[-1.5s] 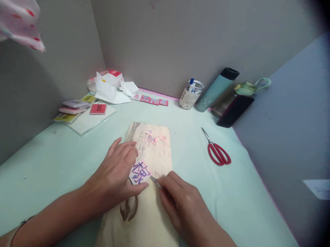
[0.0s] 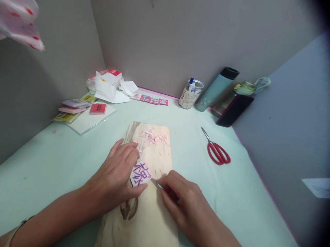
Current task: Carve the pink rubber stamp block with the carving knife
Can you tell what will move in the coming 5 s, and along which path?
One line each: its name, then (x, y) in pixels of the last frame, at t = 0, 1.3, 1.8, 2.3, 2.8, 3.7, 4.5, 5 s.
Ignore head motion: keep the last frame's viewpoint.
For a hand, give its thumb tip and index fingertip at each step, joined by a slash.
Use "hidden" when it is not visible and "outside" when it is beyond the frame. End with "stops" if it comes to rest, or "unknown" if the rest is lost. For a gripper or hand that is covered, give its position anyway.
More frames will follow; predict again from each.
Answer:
left hand: (140, 179)/(138, 168) (140, 179)/(138, 169) (140, 179)/(137, 170) (139, 179)/(137, 169) (139, 179)/(139, 167) (138, 178)/(140, 164) (140, 177)/(145, 158) (139, 177)/(146, 158)
right hand: (165, 189)/(159, 195) (165, 193)/(158, 196) (165, 192)/(160, 196) (165, 190)/(160, 194) (165, 187)/(159, 191) (168, 187)/(160, 189) (164, 186)/(159, 192) (164, 186)/(157, 188)

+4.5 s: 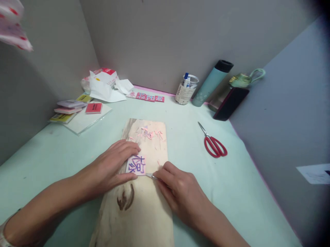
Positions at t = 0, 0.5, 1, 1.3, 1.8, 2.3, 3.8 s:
pink rubber stamp block with purple character: (136, 165) (136, 166) (137, 165) (137, 166) (137, 168) (137, 167) (146, 168)
silver carving knife: (153, 176) (152, 176) (153, 176) (153, 176) (157, 169) (153, 178) (159, 170)
left hand: (136, 172)/(141, 154) (136, 172)/(142, 153) (135, 171)/(142, 153) (136, 171)/(142, 153) (136, 172)/(144, 155) (136, 172)/(142, 156) (142, 170)/(143, 177)
right hand: (160, 179)/(155, 185) (160, 179)/(154, 182) (160, 179)/(155, 184) (162, 179)/(155, 185) (165, 172)/(159, 176) (161, 180)/(154, 185) (165, 174)/(160, 176)

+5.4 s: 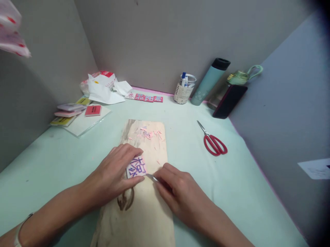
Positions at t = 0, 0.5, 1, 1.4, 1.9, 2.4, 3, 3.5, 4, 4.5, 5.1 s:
pink rubber stamp block with purple character: (136, 167) (136, 167) (136, 166) (137, 168) (142, 172) (142, 175) (139, 165) (140, 165) (150, 172) stops
silver carving knife: (154, 179) (155, 179) (155, 176) (160, 166) (165, 172) (163, 175) (158, 169) (156, 176) (168, 178) stops
left hand: (140, 173)/(143, 156) (139, 172)/(141, 158) (140, 170)/(140, 159) (139, 172)/(139, 159) (142, 176)/(136, 168) (144, 177)/(138, 175) (138, 168)/(134, 164) (139, 169)/(137, 165) (149, 175)/(149, 169) (151, 175)/(152, 166) (151, 175)/(149, 169)
right hand: (160, 182)/(156, 189) (159, 182)/(156, 187) (160, 180)/(156, 185) (165, 169)/(162, 173) (149, 184)/(158, 182) (159, 179)/(163, 188) (161, 174)/(156, 174) (163, 177)/(160, 182) (172, 178)/(168, 183) (173, 182)/(171, 188) (173, 180)/(174, 188)

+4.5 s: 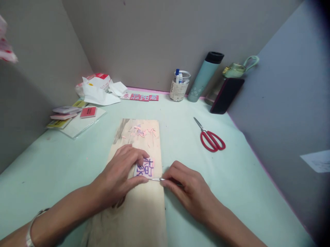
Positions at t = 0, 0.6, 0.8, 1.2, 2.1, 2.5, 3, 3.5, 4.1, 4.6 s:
silver carving knife: (161, 180) (161, 178) (162, 179) (162, 177) (162, 177) (162, 175) (162, 175) (162, 175) (161, 172) (161, 172)
left hand: (144, 173)/(144, 164) (144, 173)/(141, 168) (144, 174)/(142, 166) (145, 172)/(144, 165) (144, 173)/(144, 166) (145, 173)/(143, 166) (144, 173)/(144, 166) (145, 173)/(144, 165) (145, 173)/(140, 169) (145, 173)/(139, 170)
right hand: (166, 179)/(164, 186) (166, 178)/(167, 186) (166, 177)/(167, 186) (166, 177)/(167, 186) (167, 177)/(167, 185) (166, 175)/(167, 182) (166, 175)/(166, 183) (166, 175)/(167, 183) (165, 173)/(165, 181) (165, 171)/(164, 178)

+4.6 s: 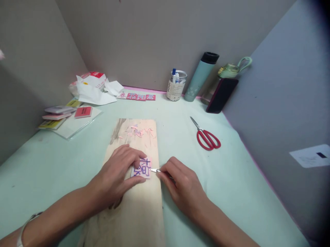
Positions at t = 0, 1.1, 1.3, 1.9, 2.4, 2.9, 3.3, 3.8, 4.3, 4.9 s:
right hand: (162, 170)/(161, 177) (163, 174)/(159, 177) (164, 175)/(162, 181) (168, 176)/(164, 184) (170, 174)/(163, 180) (169, 177)/(161, 180) (170, 176)/(164, 184) (168, 178)/(162, 184) (169, 177)/(162, 183) (166, 177)/(159, 180)

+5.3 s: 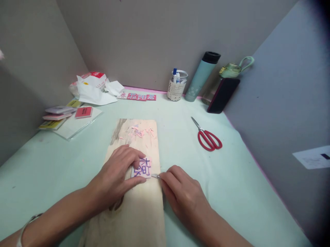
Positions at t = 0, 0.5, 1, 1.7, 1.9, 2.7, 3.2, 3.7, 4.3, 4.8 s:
silver carving knife: (158, 176) (160, 169) (164, 166) (164, 200) (176, 200) (173, 203) (184, 202) (183, 199) (180, 200) (177, 210)
left hand: (142, 173)/(136, 170) (142, 172)/(136, 170) (141, 175)/(147, 171) (142, 177)/(150, 164) (142, 177)/(151, 164) (142, 177)/(150, 163) (141, 176)/(146, 164) (136, 176)/(147, 164) stops
right hand: (167, 179)/(159, 182) (168, 172)/(162, 177) (167, 171)/(160, 164) (163, 176)/(160, 174) (163, 184)/(152, 182) (163, 190)/(151, 179) (162, 185)/(155, 190) (159, 183)/(156, 193) (158, 186)/(155, 194) (156, 188)/(153, 198)

